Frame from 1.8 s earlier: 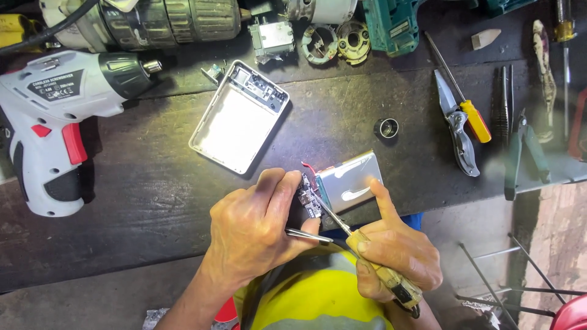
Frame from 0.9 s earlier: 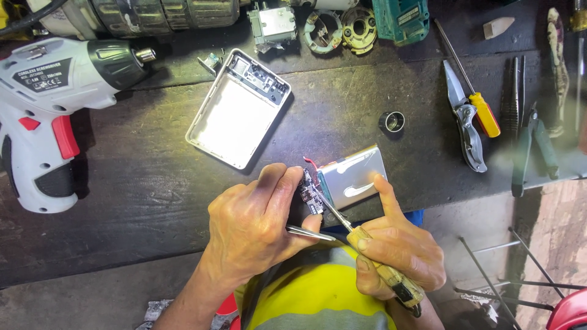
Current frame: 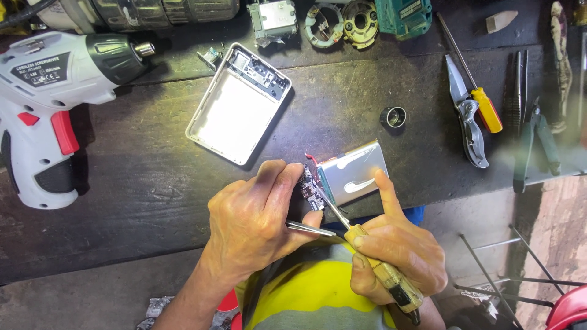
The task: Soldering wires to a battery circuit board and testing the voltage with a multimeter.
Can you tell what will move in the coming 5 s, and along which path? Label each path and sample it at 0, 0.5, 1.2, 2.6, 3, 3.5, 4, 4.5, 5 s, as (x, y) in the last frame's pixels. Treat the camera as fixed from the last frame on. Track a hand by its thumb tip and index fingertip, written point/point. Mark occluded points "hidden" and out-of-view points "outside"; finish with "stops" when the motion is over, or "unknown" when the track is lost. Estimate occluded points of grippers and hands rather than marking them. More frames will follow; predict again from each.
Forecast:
metal tweezers: (310, 228) (310, 228) (299, 228) (277, 228) (289, 226) (291, 224) (290, 222) (286, 217) (284, 211)
left hand: (315, 206)/(295, 168) (319, 208)/(296, 169) (306, 216)/(294, 187) (295, 216)/(303, 212) (299, 214)/(299, 204) (302, 213)/(302, 202) (300, 209)/(300, 202) (297, 206)/(296, 199) (294, 202)/(294, 197)
right hand: (358, 254)/(356, 243) (351, 244)/(357, 243) (355, 244)/(356, 245) (359, 238)/(364, 241) (359, 240)/(363, 241) (361, 242)/(365, 242) (360, 241)/(364, 243) (356, 240)/(361, 240) (355, 240)/(361, 240)

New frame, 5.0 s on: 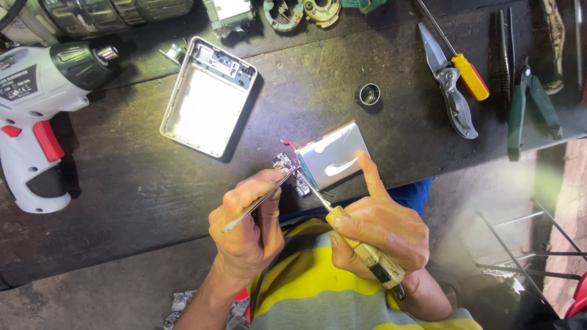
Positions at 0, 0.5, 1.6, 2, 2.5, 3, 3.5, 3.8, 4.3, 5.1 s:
soldering iron with yellowish handle: (356, 240) (354, 239) (384, 236) (387, 210) (371, 175) (377, 171) (379, 168) stops
metal tweezers: (260, 199) (257, 198) (220, 190) (262, 201) (236, 199) (229, 243) (267, 227) (270, 222) (262, 218) (227, 193)
left hand: (271, 190)/(269, 184) (269, 192)/(265, 186) (239, 193)/(238, 185) (282, 199)/(278, 197) (253, 200)/(256, 191) (248, 239)/(252, 220) (285, 211)/(280, 205) (288, 211)/(282, 203) (280, 205)/(276, 201) (248, 189)/(237, 181)
right hand: (332, 223)/(334, 222) (337, 219)/(332, 225) (367, 234)/(372, 226) (363, 230)/(386, 219) (346, 184)/(365, 177) (350, 179)/(364, 172) (351, 173)/(363, 169) stops

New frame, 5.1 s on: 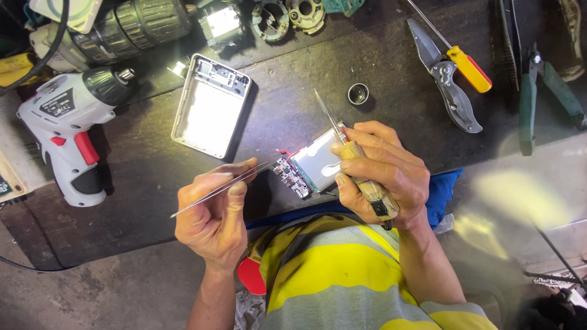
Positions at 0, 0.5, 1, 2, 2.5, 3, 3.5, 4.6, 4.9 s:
soldering iron with yellowish handle: (358, 165) (377, 175) (449, 211) outside outside outside outside hidden hidden
metal tweezers: (221, 189) (201, 201) (373, 259) (568, 246) outside outside outside (441, 141) (430, 103)
left hand: (241, 185)/(230, 179) (213, 199)/(220, 190) (423, 254)/(407, 223) outside outside outside outside (422, 111)/(452, 121) (433, 69)/(448, 75)
right hand: (337, 170)/(347, 163) (344, 189)/(364, 183) (412, 255)/(419, 225) (559, 243)/outside outside outside outside (434, 132)/(443, 129) (435, 118)/(457, 110)

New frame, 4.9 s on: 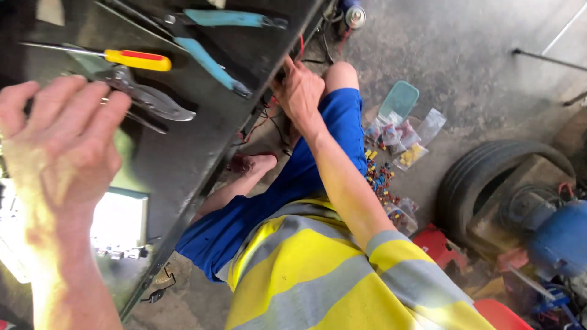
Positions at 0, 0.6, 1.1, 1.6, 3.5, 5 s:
metal tweezers: (138, 118) (110, 119) stops
analog multimeter: hidden hidden hidden hidden (119, 288) (96, 294)
left hand: (104, 95)/(121, 88) (269, 219)/(281, 200) (268, 153)/(264, 141) (295, 182)/(295, 166) outside outside
right hand: (267, 74)/(277, 53) (271, 76)/(270, 68) (256, 136)/(258, 118) (309, 118)/(314, 120) (254, 172)/(263, 185) unknown

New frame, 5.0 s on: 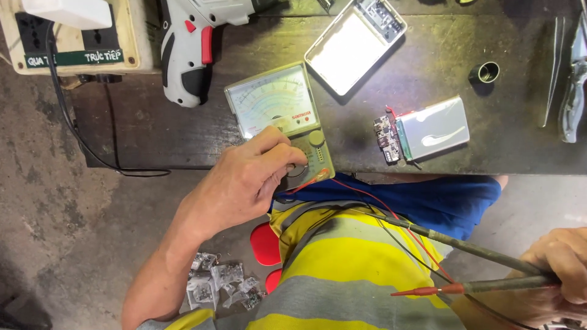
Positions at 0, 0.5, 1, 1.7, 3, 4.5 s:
red test probe: hidden hidden (487, 283) hidden (357, 256) (480, 188)
black test probe: hidden hidden (479, 245) (479, 297) (513, 210) outside
thin black probe tip attachment: hidden hidden (391, 215) hidden (415, 173) hidden
left hand: (276, 165)/(300, 163) (262, 157)/(287, 166) (303, 161)/(293, 165) (413, 284)/(429, 277) (400, 212)/(400, 180) outside

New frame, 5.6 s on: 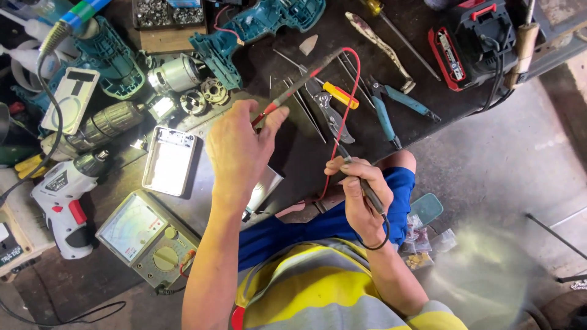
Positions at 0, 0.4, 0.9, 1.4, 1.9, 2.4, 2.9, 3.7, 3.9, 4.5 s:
red test probe: (292, 90) (290, 134) (293, 265) (250, 275) (199, 290) (209, 281) (209, 277) (219, 229) (219, 229) (208, 230)
black test probe: (362, 182) (413, 186) (304, 258) (275, 297) (251, 211) (208, 205) (207, 205) (238, 172) (240, 170) (251, 195)
left hand: (284, 111)/(257, 115) (254, 155)/(239, 165) (236, 223)/(247, 216) (237, 253)/(229, 251) (211, 254)/(205, 244) (211, 248)/(202, 237) (214, 246)/(204, 235) (216, 188)/(210, 190) (218, 182)/(213, 191) (215, 183)/(208, 193)
right hand: (349, 178)/(340, 171) (404, 192)/(410, 185) (282, 277)/(288, 272) (246, 295)/(265, 297) (231, 212)/(230, 211) (201, 200)/(196, 207) (204, 200)/(195, 208) (221, 173)/(227, 174) (223, 171)/(229, 172) (229, 192)/(235, 179)

